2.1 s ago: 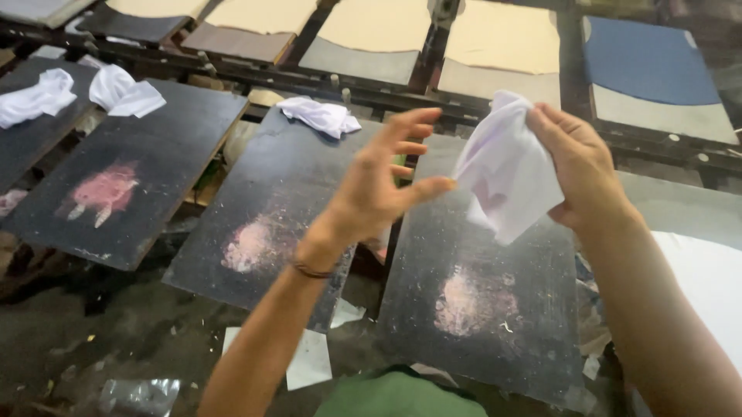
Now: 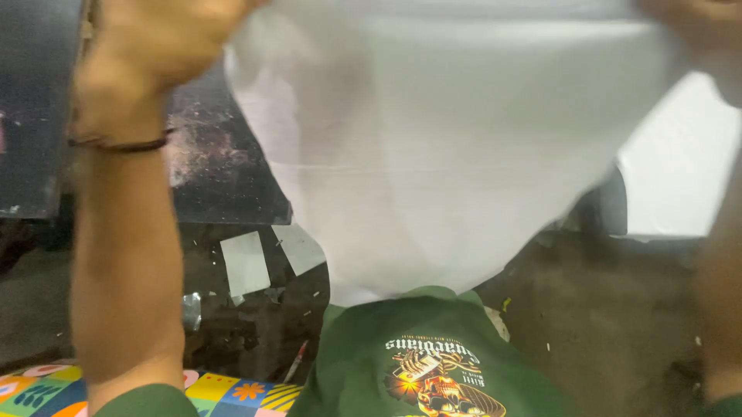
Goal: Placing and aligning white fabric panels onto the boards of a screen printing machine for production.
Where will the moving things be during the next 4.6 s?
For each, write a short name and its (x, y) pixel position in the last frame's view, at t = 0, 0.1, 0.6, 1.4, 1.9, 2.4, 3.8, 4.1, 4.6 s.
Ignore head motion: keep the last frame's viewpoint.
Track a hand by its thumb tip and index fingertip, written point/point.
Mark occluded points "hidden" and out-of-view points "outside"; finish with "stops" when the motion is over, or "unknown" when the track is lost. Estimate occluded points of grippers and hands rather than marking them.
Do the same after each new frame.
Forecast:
white fabric panel: (435, 133) (433, 145) (423, 149) (434, 62) outside (441, 35) (444, 136) (441, 135) (436, 124)
left hand: (265, 5)/(261, 15) (311, 23)/(312, 31) (350, 188)/(315, 165) (366, 13)/(363, 16) outside (387, 94)/(383, 101) (377, 239)/(372, 245) (368, 243)/(363, 246) (336, 217)/(330, 215)

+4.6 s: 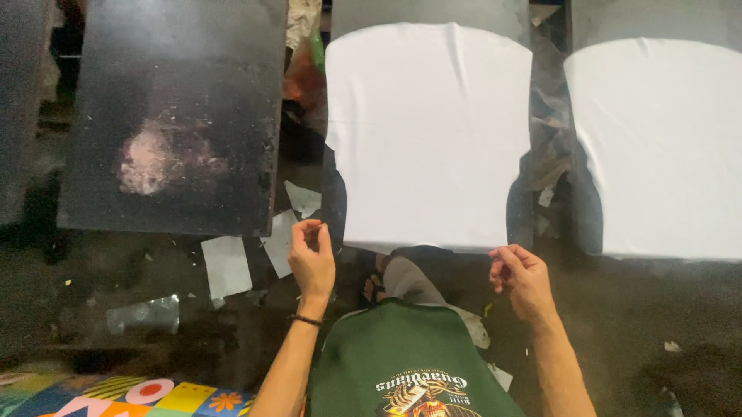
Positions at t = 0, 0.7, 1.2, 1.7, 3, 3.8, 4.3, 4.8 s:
white fabric panel: outside outside outside (188, 4) (142, 149) outside outside outside
left hand: (322, 227)/(316, 225) (337, 50)/(330, 53) outside (197, 97)/(196, 99) (148, 117)/(160, 118) outside outside outside
right hand: (501, 249)/(492, 254) (532, 54)/(543, 56) (549, 56)/(558, 56) (386, 136)/(393, 135) (172, 84)/(165, 65) outside outside outside

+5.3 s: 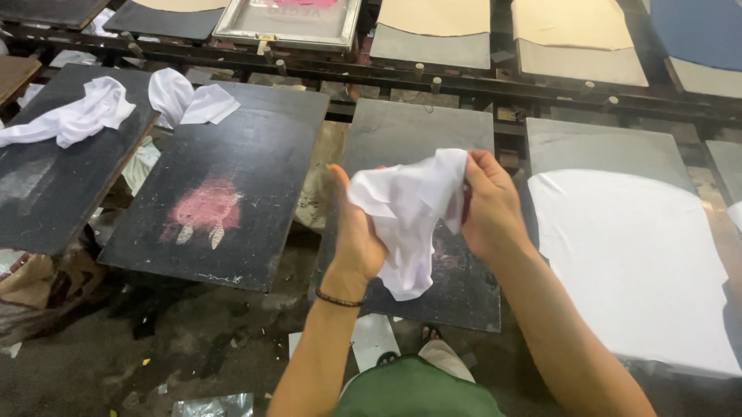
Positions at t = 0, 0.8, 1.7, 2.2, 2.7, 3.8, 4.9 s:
white fabric panel: (406, 214) (420, 235) (430, 243) (467, 156) (467, 38) (426, 173) (423, 237)
left hand: (350, 173)/(394, 172) (360, 212)/(360, 206) (340, 222)/(345, 213) (338, 18)/(345, 22) outside (363, 228)/(359, 231) (344, 333)/(341, 332)
right hand: (467, 163)/(453, 162) (489, 190)/(479, 207) (557, 210)/(538, 195) (641, 63)/(615, 63) outside (482, 223)/(482, 239) (484, 327)/(484, 350)

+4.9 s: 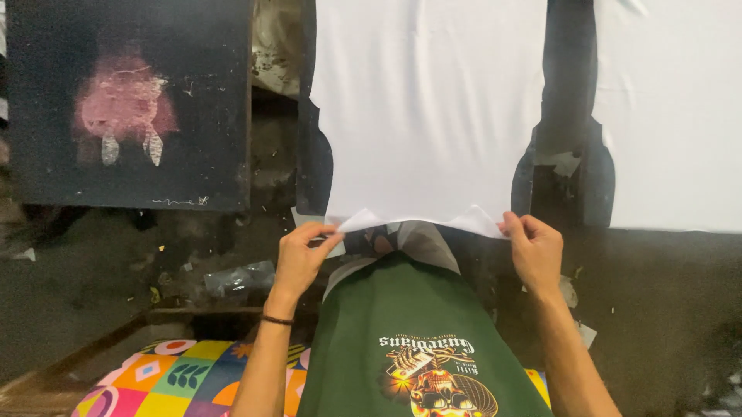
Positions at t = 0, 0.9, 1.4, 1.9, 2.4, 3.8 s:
white fabric panel: (427, 98) (426, 105) (426, 64) (425, 102) (424, 91) (424, 91)
left hand: (342, 239)/(339, 236) outside outside outside (289, 15)/(282, 23) (317, 163)/(299, 152)
right hand: (505, 213)/(502, 236) outside outside outside (566, 20)/(564, 22) (528, 167)/(549, 166)

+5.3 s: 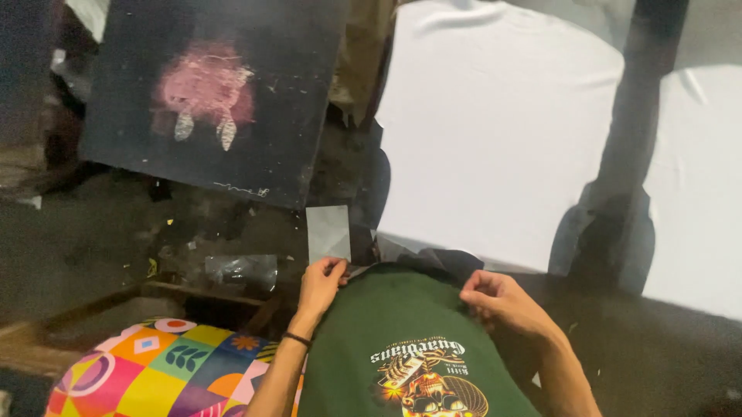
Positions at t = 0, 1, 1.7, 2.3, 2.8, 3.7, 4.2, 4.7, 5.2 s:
white fabric panel: hidden outside outside outside outside outside outside outside (181, 46)
left hand: (345, 264)/(346, 263) (151, 283)/(165, 284) outside unknown
right hand: (461, 295)/(464, 298) outside outside outside outside outside (285, 39)/(287, 40) (285, 108)/(306, 111) (267, 194)/(286, 196)

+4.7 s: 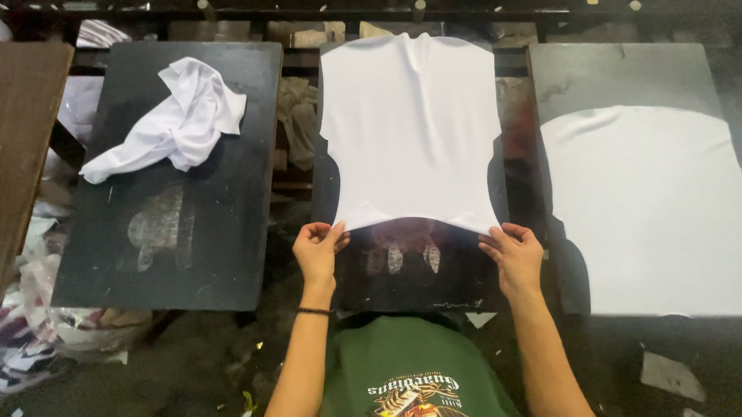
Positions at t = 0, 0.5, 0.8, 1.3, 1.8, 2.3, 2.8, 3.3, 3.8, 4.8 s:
white fabric panel: (412, 133) (413, 200) (412, 218) (411, 225) (412, 195) (414, 192) (416, 181) (422, 209) (415, 199) (415, 199)
white fabric panel: (180, 120) (180, 120) (180, 120) (180, 120) (180, 120) (180, 120) (180, 120) (180, 120) (171, 118) (3, 254)
left hand: (341, 223)/(329, 226) (334, 301)/(319, 305) (333, 319)/(319, 325) (366, 322)/(362, 308) (347, 237)/(344, 250) (323, 112)/(320, 120) (310, 95)/(308, 102) (287, 103)/(283, 105) (195, 169)/(191, 167) (166, 211)/(165, 197)
right hand: (494, 228)/(505, 225) (503, 307)/(513, 304) (501, 326)/(512, 323) (476, 318)/(482, 311) (503, 231)/(508, 228) (500, 120)/(501, 122) (525, 100)/(525, 105) (515, 131)/(517, 130) (477, 153)/(478, 145) (174, 198)/(172, 186)

